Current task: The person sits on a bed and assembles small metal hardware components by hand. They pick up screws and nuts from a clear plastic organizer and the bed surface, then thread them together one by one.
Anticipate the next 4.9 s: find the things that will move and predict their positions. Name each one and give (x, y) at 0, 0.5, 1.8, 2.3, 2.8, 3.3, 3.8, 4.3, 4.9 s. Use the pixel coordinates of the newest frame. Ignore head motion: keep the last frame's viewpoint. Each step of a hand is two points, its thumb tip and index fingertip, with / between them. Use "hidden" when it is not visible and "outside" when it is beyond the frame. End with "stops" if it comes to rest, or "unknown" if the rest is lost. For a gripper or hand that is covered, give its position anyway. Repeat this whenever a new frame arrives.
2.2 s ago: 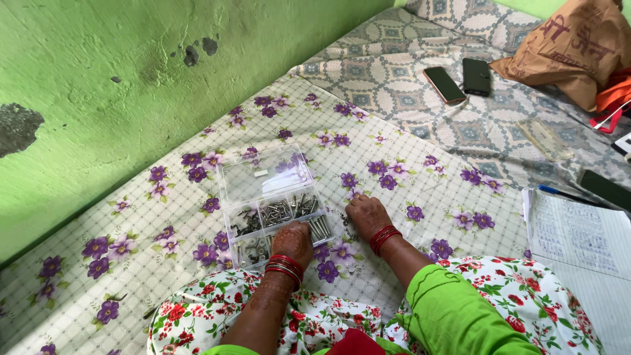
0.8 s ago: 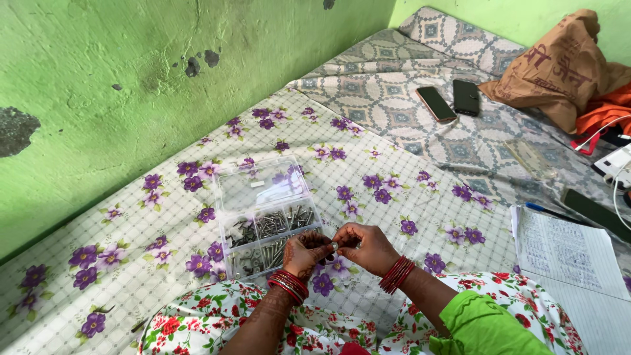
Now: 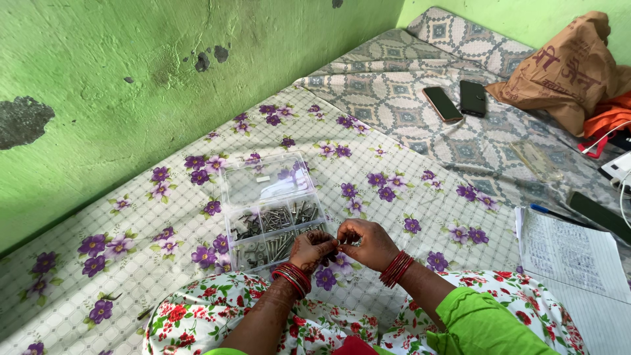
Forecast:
left hand: (336, 242)/(335, 243) (336, 247)/(336, 246) (334, 249)/(334, 247) (336, 251)/(335, 251) (334, 250)/(332, 251) (336, 258)/(334, 253) (337, 257)/(335, 254) (337, 253)/(335, 251) (336, 248)/(338, 252)
right hand: (337, 249)/(341, 239) (340, 247)/(340, 238) (335, 257)/(330, 246) (337, 260)/(338, 249) (338, 259)/(336, 248) (338, 260)/(335, 248) (339, 261)/(338, 251) (344, 252)/(345, 250) (344, 253)/(345, 249)

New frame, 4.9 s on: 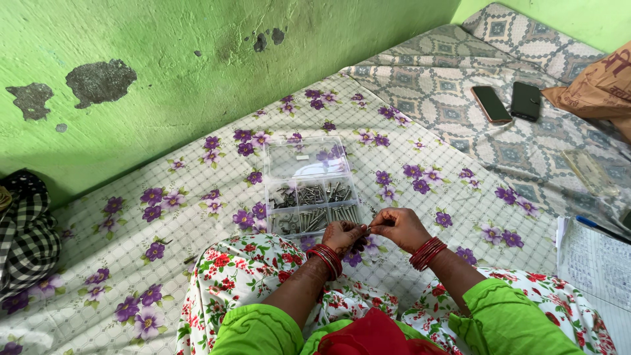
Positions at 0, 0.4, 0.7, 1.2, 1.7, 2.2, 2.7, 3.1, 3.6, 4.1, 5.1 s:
left hand: (365, 226)/(366, 231) (364, 231)/(362, 228) (342, 227)/(342, 221) (276, 205)/(276, 202) (274, 209)/(274, 207) (319, 216)/(329, 216) (334, 227)/(339, 224) (334, 227)/(339, 223) (337, 228)/(343, 224) (342, 232)/(348, 228) (367, 227)/(366, 222)
right hand: (373, 231)/(374, 228) (369, 237)/(374, 232) (370, 234)/(373, 230) (394, 213)/(395, 210) (413, 204)/(414, 200) (415, 211)/(405, 206) (403, 222)/(373, 206) (397, 217)/(392, 215) (394, 220)/(392, 222) (395, 223)/(396, 225) (372, 225)/(376, 211)

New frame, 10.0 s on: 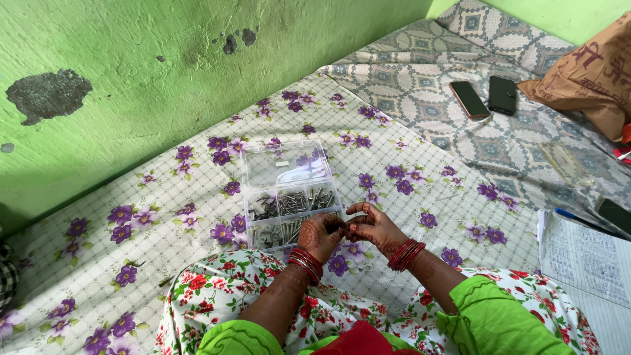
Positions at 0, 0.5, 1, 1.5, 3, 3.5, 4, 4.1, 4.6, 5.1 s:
left hand: (347, 229)/(344, 228) (349, 232)/(345, 227) (344, 233)/(343, 229) (320, 216)/(326, 217) (254, 216)/(256, 214) (310, 228)/(322, 226) (329, 237)/(337, 232) (328, 238)/(335, 233) (337, 239)/(342, 235) (340, 233)/(339, 232)
right hand: (352, 226)/(349, 213) (352, 230)/(350, 211) (350, 232)/(349, 212) (353, 228)/(351, 214) (395, 197)/(393, 193) (384, 215)/(380, 213) (366, 225)/(357, 222) (364, 228)/(358, 225) (367, 228)/(366, 228) (357, 222)/(355, 215)

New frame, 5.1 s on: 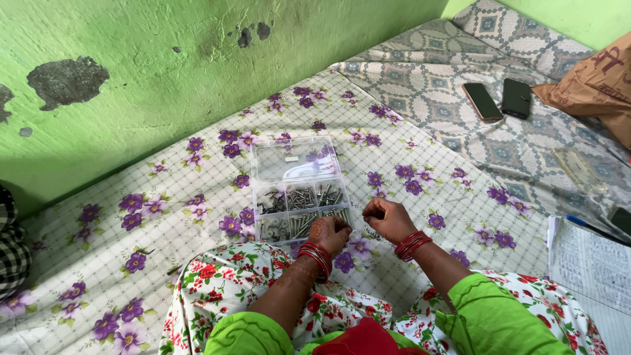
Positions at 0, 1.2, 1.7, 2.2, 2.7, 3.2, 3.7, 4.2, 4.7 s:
small metal nut: (364, 216) (355, 231) stops
right hand: (367, 220)/(365, 213) (356, 235)/(353, 228) (354, 238)/(356, 230) stops

